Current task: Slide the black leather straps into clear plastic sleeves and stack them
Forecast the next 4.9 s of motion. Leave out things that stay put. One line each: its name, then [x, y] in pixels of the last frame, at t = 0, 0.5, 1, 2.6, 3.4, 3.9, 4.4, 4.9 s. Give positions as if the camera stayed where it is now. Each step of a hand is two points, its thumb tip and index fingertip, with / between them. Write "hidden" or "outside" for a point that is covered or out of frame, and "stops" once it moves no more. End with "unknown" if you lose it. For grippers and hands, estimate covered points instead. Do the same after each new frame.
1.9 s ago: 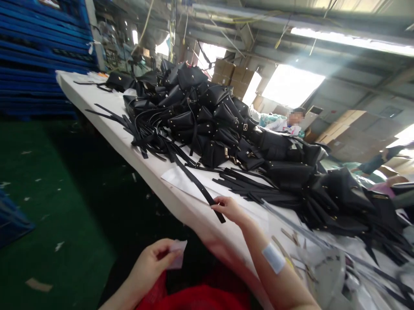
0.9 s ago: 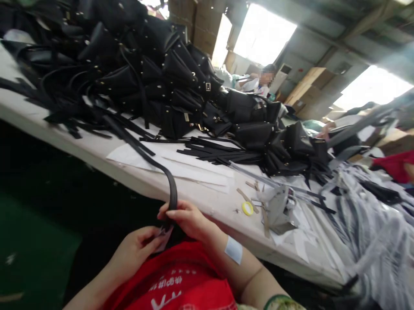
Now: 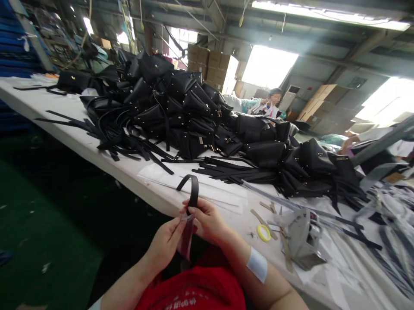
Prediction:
black leather strap: [194, 185] [206, 207] [198, 220] [282, 179] [283, 189] hidden hidden hidden
clear plastic sleeve: [186, 237] [181, 256] [186, 241] [298, 184] [294, 195] hidden hidden hidden
clear plastic sleeve: hidden hidden hidden hidden [193, 189] [165, 250] [148, 252] [131, 254]
left hand: [190, 221]/[192, 233] [193, 230]/[196, 243] [199, 212]/[199, 227] [229, 175]/[230, 165] [232, 201]/[231, 203] [172, 231]/[167, 239] unknown
right hand: [190, 210]/[186, 204] [222, 172]/[210, 171] [223, 174]/[208, 179] [377, 206]/[381, 211] [267, 216]/[263, 213] [165, 276]/[164, 284] unknown

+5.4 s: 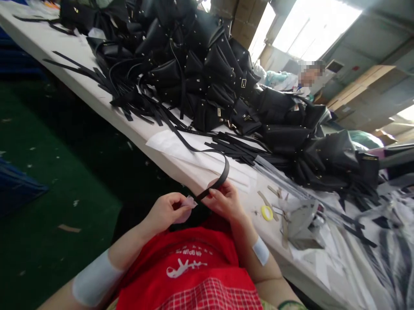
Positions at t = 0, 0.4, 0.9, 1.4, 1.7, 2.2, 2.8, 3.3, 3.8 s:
black leather strap: [210, 152] [199, 152] [211, 155] [219, 169] [211, 184] [219, 184] [221, 181] [205, 192] [259, 173]
clear plastic sleeve: [186, 209] [184, 213] [189, 217] [184, 225] [190, 214] [191, 219] [210, 199] [200, 203] [259, 174]
left hand: [192, 206]/[190, 209] [190, 206]/[191, 207] [195, 214]/[193, 219] [199, 210]/[195, 216] [203, 198]/[203, 203] [207, 209]/[196, 217] [232, 178]/[224, 187] [230, 165]/[221, 164] [211, 181]/[205, 179]
right hand: [209, 191]/[210, 188] [200, 198]/[199, 196] [209, 192]/[201, 184] [219, 185]/[215, 172] [217, 180]/[213, 174] [254, 150]/[242, 149] [269, 139]/[247, 139] [228, 162]/[215, 165] [380, 171]/[358, 169]

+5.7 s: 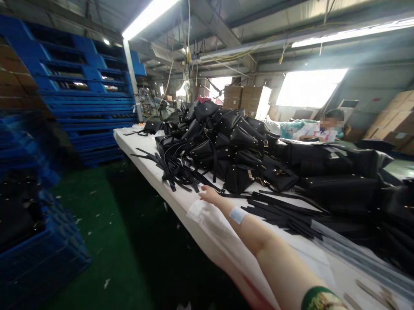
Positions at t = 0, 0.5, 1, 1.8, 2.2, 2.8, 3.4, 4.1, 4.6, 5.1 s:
black leather strap: hidden [202, 176] [234, 195] [286, 255] [280, 249] [275, 243] [305, 290] [308, 304] outside outside
clear plastic sleeve: hidden hidden outside outside outside outside outside outside outside [403, 283]
right hand: [198, 191]/[199, 188] [208, 183]/[211, 180] [258, 203]/[257, 210] [302, 297]/[286, 286] [290, 305]/[274, 294] [291, 305]/[275, 283] [320, 254]/[298, 244] [319, 249]/[284, 244] [318, 260]/[291, 255] outside

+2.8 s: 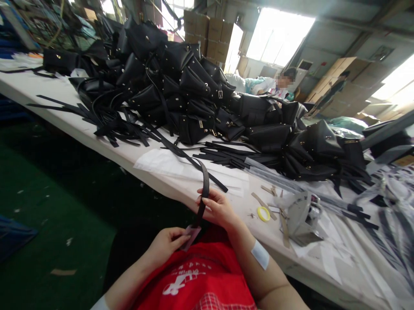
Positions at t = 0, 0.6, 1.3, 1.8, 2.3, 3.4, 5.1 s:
black leather strap: [202, 169] [217, 191] [211, 195] [207, 200] [283, 171] hidden hidden
clear plastic sleeve: [190, 238] [190, 235] [197, 223] [203, 208] [267, 173] hidden hidden
clear plastic sleeve: hidden hidden hidden hidden hidden [186, 173] [190, 225]
left hand: [193, 235]/[193, 241] [199, 224]/[195, 239] [212, 192]/[213, 197] [215, 180]/[215, 185] [216, 192]/[212, 192] [228, 185]/[223, 186] [195, 200]/[190, 199]
right hand: [204, 200]/[200, 193] [227, 167]/[217, 165] [219, 160]/[202, 165] [217, 166]/[205, 170] [383, 151]/[375, 149] [297, 210]/[294, 207] [191, 265]/[187, 258]

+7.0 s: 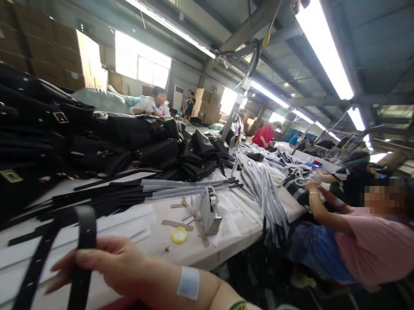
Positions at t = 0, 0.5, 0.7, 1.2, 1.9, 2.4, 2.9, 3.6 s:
black leather strap: [54, 277] [84, 280] outside [68, 302] outside outside [161, 182] hidden
clear plastic sleeve: outside outside outside outside outside outside [149, 187] hidden

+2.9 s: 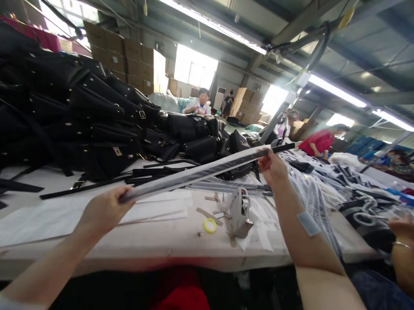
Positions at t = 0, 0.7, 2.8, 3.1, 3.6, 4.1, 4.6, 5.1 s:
black leather strap: hidden hidden [97, 152] [143, 198] [147, 200] [141, 214] [141, 209] [137, 223]
clear plastic sleeve: hidden [101, 220] outside outside outside outside outside outside
left hand: [135, 196]/[133, 190] [168, 212]/[173, 214] outside outside [105, 307]/outside outside outside [116, 306]/outside
right hand: [268, 148]/[266, 150] [243, 201]/[243, 200] [103, 176]/[108, 182] [108, 278]/[112, 279] [131, 273]/[128, 274] [125, 279]/[117, 282] [125, 272]/[115, 278] [133, 240]/[122, 242]

